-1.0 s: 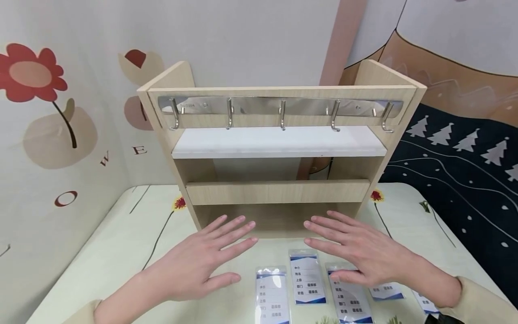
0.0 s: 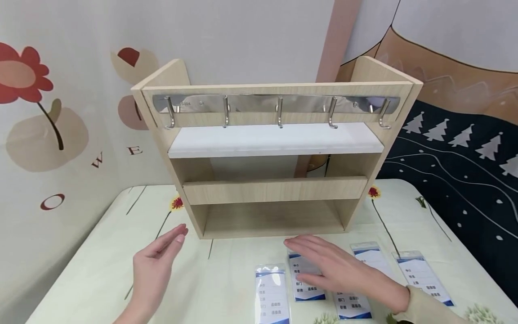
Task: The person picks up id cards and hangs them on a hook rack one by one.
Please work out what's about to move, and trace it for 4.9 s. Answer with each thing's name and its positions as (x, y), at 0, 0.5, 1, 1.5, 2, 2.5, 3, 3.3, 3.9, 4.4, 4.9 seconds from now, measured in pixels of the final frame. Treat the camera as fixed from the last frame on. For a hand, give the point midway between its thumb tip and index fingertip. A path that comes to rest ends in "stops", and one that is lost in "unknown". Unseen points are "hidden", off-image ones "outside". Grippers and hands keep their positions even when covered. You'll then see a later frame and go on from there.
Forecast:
left hand: (175, 230) (170, 224) (186, 224) (189, 226) (190, 226) stops
right hand: (283, 262) (273, 261) (269, 261) (269, 265) (271, 273) stops

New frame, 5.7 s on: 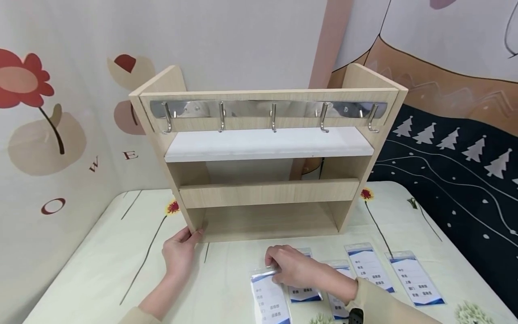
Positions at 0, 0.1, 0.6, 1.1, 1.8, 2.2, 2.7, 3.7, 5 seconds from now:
blue and white ID card in clear sleeve: (270, 298) (270, 297) (270, 295) (271, 290) (271, 285) (270, 284) (265, 271) (255, 230) (243, 184)
right hand: (263, 276) (263, 276) (264, 273) (265, 266) (265, 261) (265, 260) (262, 252) (255, 214) (244, 171)

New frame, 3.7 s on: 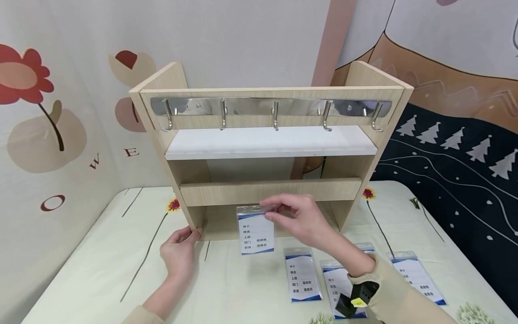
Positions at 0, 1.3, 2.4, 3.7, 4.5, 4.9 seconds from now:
blue and white ID card in clear sleeve: (256, 229) (244, 183) (219, 172) (196, 155) (184, 157) (178, 156)
right hand: (256, 213) (245, 170) (222, 160) (201, 140) (188, 140) (181, 139)

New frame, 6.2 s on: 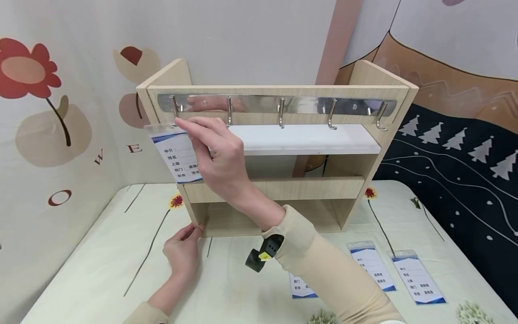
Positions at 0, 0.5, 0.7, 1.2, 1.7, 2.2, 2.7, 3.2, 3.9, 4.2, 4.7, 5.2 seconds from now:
right hand: (175, 125) (177, 124) (178, 126) (197, 135) (222, 171) (266, 208) (294, 221) (300, 241) (299, 250) stops

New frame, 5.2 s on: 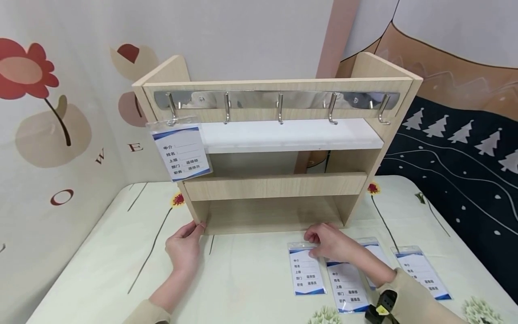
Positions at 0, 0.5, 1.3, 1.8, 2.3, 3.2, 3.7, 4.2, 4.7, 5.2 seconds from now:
blue and white ID card in clear sleeve: (306, 269) (307, 269) (307, 269) (306, 269) (301, 258) (294, 237) (294, 229) (292, 217) (291, 201) (279, 182)
right hand: (300, 250) (301, 253) (300, 251) (300, 249) (296, 237) (294, 225) (297, 217) (297, 205) (293, 187) (283, 166)

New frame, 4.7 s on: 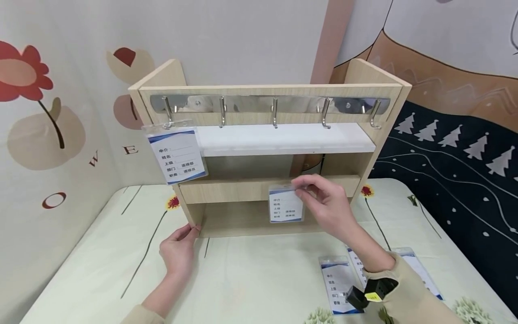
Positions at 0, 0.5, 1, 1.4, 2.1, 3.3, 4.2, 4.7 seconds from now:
blue and white ID card in clear sleeve: (286, 203) (274, 184) (262, 182) (249, 177) (229, 166) (222, 153) (221, 156) (221, 160)
right hand: (288, 189) (278, 169) (267, 166) (253, 160) (233, 147) (221, 129) stops

